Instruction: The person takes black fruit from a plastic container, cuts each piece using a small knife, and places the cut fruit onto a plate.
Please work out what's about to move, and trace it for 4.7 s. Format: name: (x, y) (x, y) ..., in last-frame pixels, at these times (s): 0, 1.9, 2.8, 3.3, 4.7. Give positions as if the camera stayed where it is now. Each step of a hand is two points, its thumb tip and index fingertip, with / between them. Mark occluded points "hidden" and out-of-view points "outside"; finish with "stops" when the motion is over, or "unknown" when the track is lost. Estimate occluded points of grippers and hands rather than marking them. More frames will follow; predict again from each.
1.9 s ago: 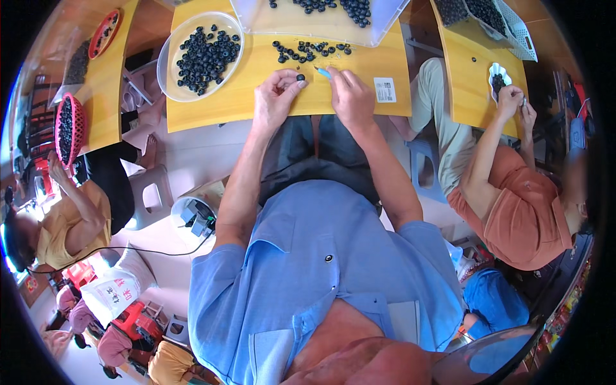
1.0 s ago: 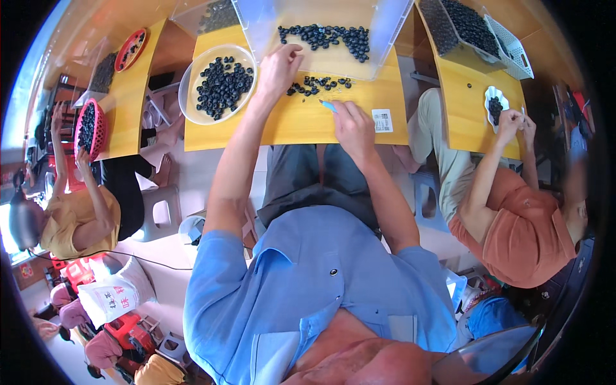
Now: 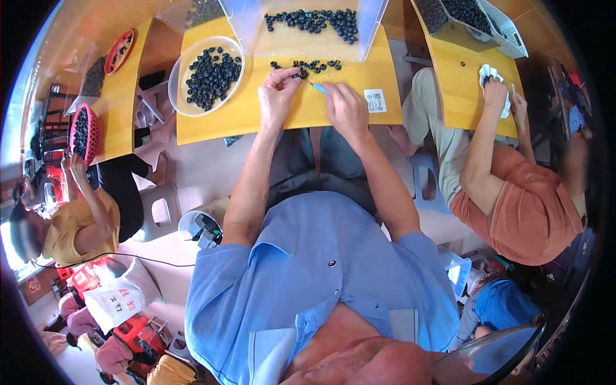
small blue knife: (319, 88) (320, 87) (327, 85) (328, 85) (332, 86)
small black fruit: (297, 75) (301, 87) hidden hidden hidden
small black fruit: hidden hidden hidden (316, 35) (314, 85)
left hand: (299, 80)/(297, 70) (302, 93)/(299, 83) (322, 31)/(320, 23) (316, 35)/(312, 29) (316, 90)/(310, 83)
right hand: (329, 95)/(326, 85) (332, 95)/(328, 87) (336, 92)/(336, 85) stops

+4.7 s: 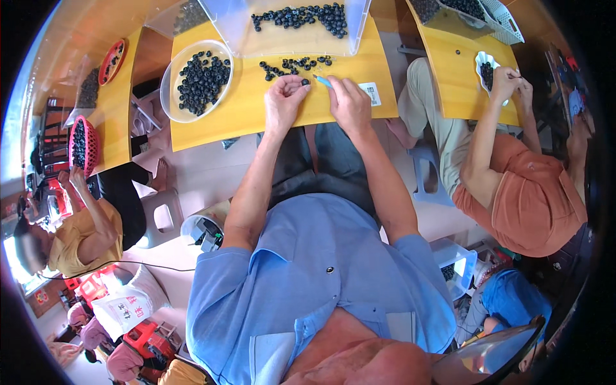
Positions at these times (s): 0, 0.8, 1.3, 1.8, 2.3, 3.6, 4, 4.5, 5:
small black fruit: hidden hidden hidden hidden hidden (287, 40) (295, 77) (306, 86) (308, 88)
left hand: (307, 87)/(301, 80) (305, 87)/(301, 79) (309, 89)/(305, 83) (297, 88)/(292, 80) (256, 52)/(252, 44) (285, 42)/(287, 42) (294, 81)/(292, 76) (308, 91)/(301, 84) (310, 92)/(303, 87)

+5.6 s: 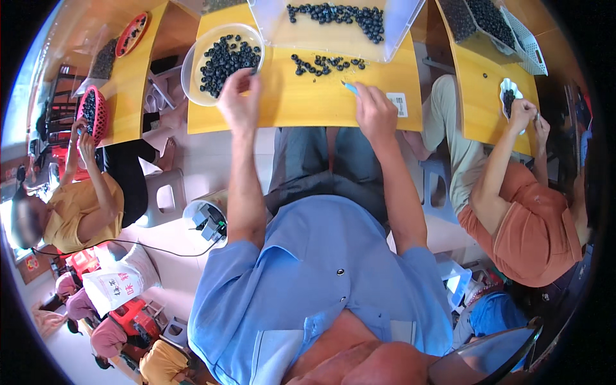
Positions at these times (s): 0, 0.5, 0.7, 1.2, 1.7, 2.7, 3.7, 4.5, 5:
small black fruit: hidden hidden hidden (324, 66) (331, 84) (332, 86) (322, 80) (329, 80) (336, 84)
left hand: (255, 77)/(249, 71) (323, 26)/(320, 20) (318, 22)/(315, 17) (324, 70)/(320, 66) (331, 89)/(326, 82) (332, 91)/(327, 84) (315, 82)/(317, 77) (326, 80)/(325, 75) (338, 88)/(334, 79)

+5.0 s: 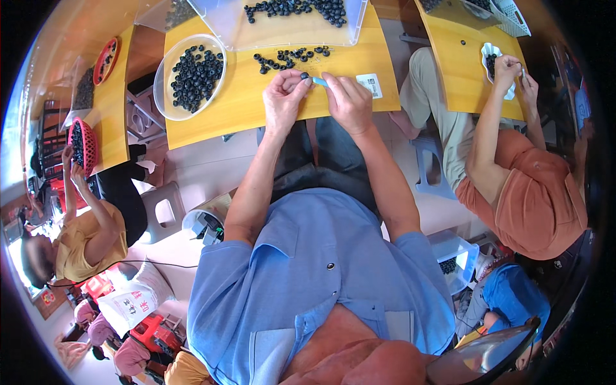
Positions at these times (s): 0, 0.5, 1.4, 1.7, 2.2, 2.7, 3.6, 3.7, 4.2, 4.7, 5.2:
small black fruit: hidden hidden hidden hidden hidden hidden (302, 73) (302, 74) (306, 77) (305, 78) (216, 73)
left hand: (307, 81)/(301, 72) (308, 83)/(302, 75) (191, 85)/(183, 72) (256, 24)/(256, 16) (263, 30)/(258, 28) (264, 35)/(262, 32) (304, 78)/(295, 73) (305, 79)/(297, 73) (306, 81)/(300, 75) (305, 83)/(299, 77) (218, 79)/(212, 73)

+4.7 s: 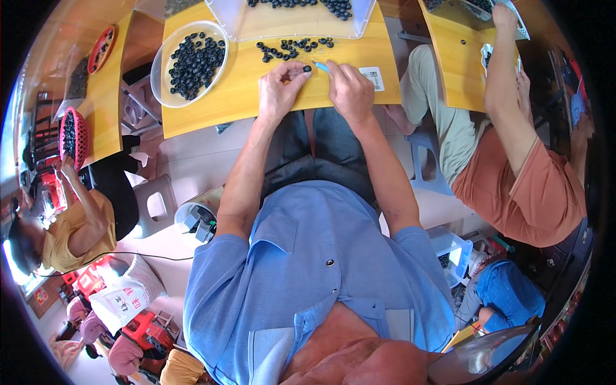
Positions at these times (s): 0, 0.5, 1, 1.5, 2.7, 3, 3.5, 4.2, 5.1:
small black fruit: (307, 68) (217, 60) hidden hidden hidden hidden hidden hidden hidden
small black fruit: hidden hidden hidden hidden hidden (282, 8) (263, 35) (303, 65) (301, 66)
left hand: (307, 73)/(300, 67) (219, 66)/(213, 60) (288, 9)/(289, 2) (278, 10)/(278, 1) (290, 15)/(282, 9) (286, 14)/(277, 8) (260, 35)/(262, 32) (306, 70)/(302, 63) (304, 71)/(301, 65)

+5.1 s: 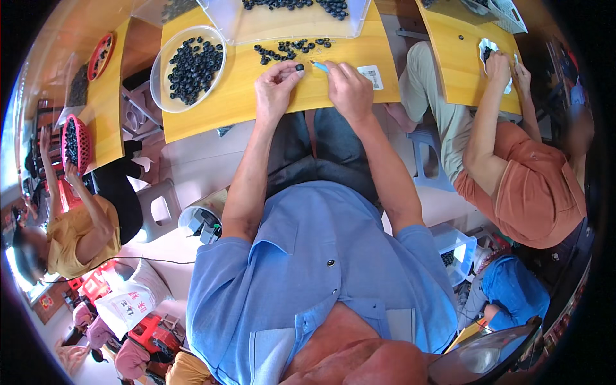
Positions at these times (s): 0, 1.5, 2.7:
small black fruit: (299, 67) (270, 65) hidden
left hand: (302, 73)/(299, 67) (271, 72)/(265, 65) (282, 16)/(288, 14)

